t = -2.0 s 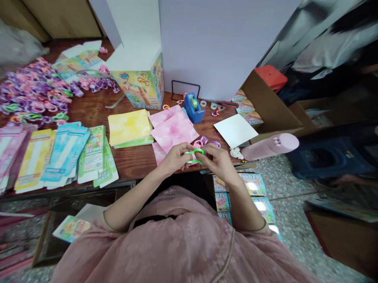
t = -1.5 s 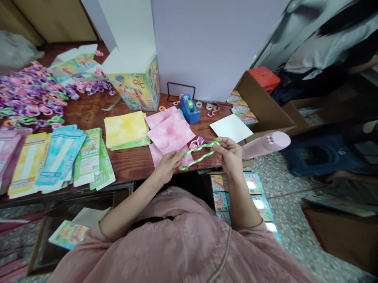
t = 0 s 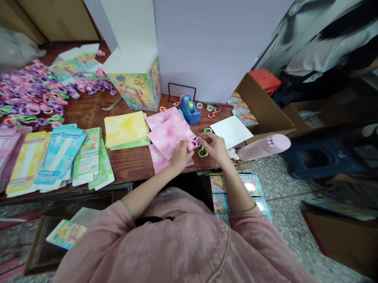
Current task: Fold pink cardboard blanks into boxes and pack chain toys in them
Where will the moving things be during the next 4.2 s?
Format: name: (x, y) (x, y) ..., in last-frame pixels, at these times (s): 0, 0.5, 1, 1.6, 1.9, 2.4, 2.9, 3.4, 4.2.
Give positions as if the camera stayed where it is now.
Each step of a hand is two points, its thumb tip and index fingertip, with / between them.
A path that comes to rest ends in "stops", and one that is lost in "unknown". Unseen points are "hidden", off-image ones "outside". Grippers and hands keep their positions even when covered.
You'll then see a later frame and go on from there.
pink and white chain toy: (193, 145) (191, 152) (200, 152) (191, 148) (203, 157) (208, 134) stops
purple chain toy: (212, 146) (212, 146) (212, 146) (212, 146) (212, 146) (213, 147) (214, 147) (208, 153) (204, 154)
left hand: (190, 151)/(191, 149) (195, 152)/(188, 150) (191, 162)/(192, 154) (160, 132)/(150, 134) (199, 166)/(198, 149) (197, 152)/(201, 148) (200, 156)/(203, 154) (215, 157)/(211, 149) (189, 153)/(186, 152)
right hand: (198, 140)/(198, 137) (197, 149)/(196, 143) (209, 139)/(215, 139) (207, 157)/(209, 156) (206, 160)/(211, 161) (210, 141)/(208, 143) (215, 155)/(210, 141) (208, 158)/(205, 144) (218, 151)/(222, 144)

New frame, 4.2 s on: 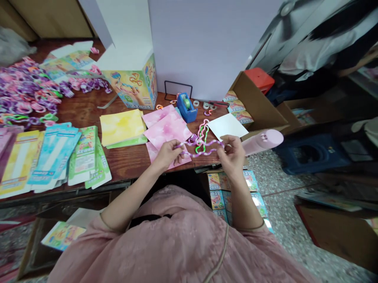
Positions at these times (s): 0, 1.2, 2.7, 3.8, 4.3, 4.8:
purple chain toy: (201, 149) (211, 139) stops
purple chain toy: (193, 139) (194, 138) (192, 140) (177, 149) (185, 156) (188, 158)
left hand: (186, 150)/(184, 148) (195, 148)/(197, 138) (182, 145)/(175, 150) (165, 107)/(173, 127) (179, 126)/(187, 143) (194, 144)/(188, 152)
right hand: (215, 147)/(219, 140) (213, 126)/(212, 124) (206, 129)/(205, 132) (186, 164)/(179, 156) (186, 148)/(185, 145) (191, 142)/(190, 135)

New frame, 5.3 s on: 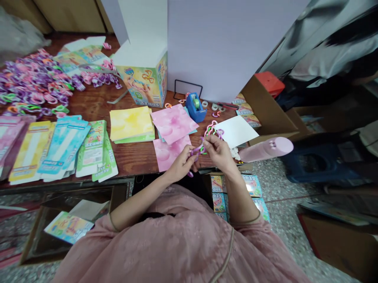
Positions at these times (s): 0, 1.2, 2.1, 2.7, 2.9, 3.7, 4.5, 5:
purple chain toy: (197, 152) (217, 139) stops
pink cardboard box blank: (6, 140) (6, 140) (6, 140) (6, 140) (6, 140) hidden outside (146, 151)
small stack of pink cardboard blanks: hidden hidden hidden hidden hidden hidden outside (149, 154)
left hand: (200, 156)/(197, 154) (172, 159)/(168, 152) (173, 174)/(171, 159) (135, 156)/(139, 149) (45, 142)/(39, 137) unknown
right hand: (201, 140)/(201, 145) (185, 137)/(181, 131) (176, 137)/(173, 135) (175, 146)/(171, 143) (178, 149)/(170, 146) (179, 154)/(174, 151) (173, 155)/(168, 153) (163, 144)/(172, 128)

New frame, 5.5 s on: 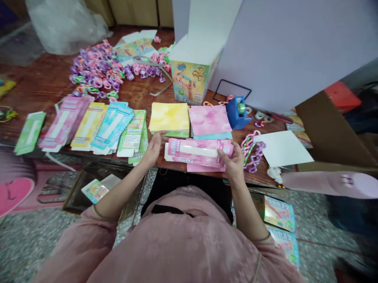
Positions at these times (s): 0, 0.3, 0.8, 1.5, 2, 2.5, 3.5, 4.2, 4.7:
pink cardboard box blank: (198, 151) (196, 149) (172, 148) (198, 158) (205, 155) (213, 155) (199, 191) (209, 193) (211, 193)
small stack of pink cardboard blanks: (198, 154) (196, 152) (168, 151) (197, 162) (201, 160) stops
left hand: (160, 134)/(166, 133) (160, 136)/(164, 138) (171, 142)/(170, 139) (212, 157)/(205, 148) (214, 148)/(206, 145) (216, 160)/(214, 150) (222, 197)/(216, 178) (201, 201)/(192, 187) (202, 204)/(194, 185)
right hand: (218, 149)/(226, 140) (217, 149)/(226, 141) (194, 160)/(201, 148) (231, 154)/(241, 144) (219, 156)/(226, 144) (235, 153)/(244, 148) (221, 187)/(217, 165) (222, 194)/(223, 173) (223, 194)/(225, 169)

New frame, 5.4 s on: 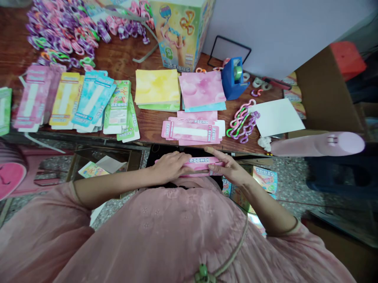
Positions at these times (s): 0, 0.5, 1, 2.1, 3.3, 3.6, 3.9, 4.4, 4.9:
pink cardboard box blank: (198, 165) (199, 166) (192, 157) (195, 157) (194, 142) (194, 142) (192, 144) stops
left hand: (192, 167)/(190, 158) (190, 175)/(185, 167) (197, 164)/(197, 143) (196, 164)/(199, 142) (200, 154)/(187, 131) (197, 151)/(188, 131) (200, 148)/(192, 133) (200, 150)/(191, 139) (198, 151)/(194, 140)
right hand: (207, 166)/(201, 150) (208, 169)/(204, 144) (219, 147)/(217, 131) (201, 152)/(198, 153) (200, 153)/(194, 149) (207, 147)/(209, 137) (203, 147)/(198, 141) (204, 145)/(207, 146) (200, 142)/(210, 137)

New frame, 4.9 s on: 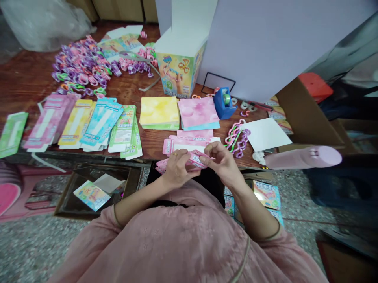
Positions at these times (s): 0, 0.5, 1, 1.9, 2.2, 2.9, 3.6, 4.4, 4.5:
pink cardboard box blank: (191, 160) (185, 154) (184, 152) (182, 148) (183, 148) (177, 151) (182, 151) (185, 152) (187, 152)
left hand: (197, 166)/(194, 156) (190, 159)/(181, 145) (188, 158)/(180, 144) (190, 153)/(176, 137) (189, 154)/(177, 140) (189, 152)/(172, 135) (191, 156)/(179, 140) (195, 159)/(183, 139) (195, 161)/(185, 140)
right hand: (198, 158)/(207, 154) (234, 102)/(233, 108) unknown

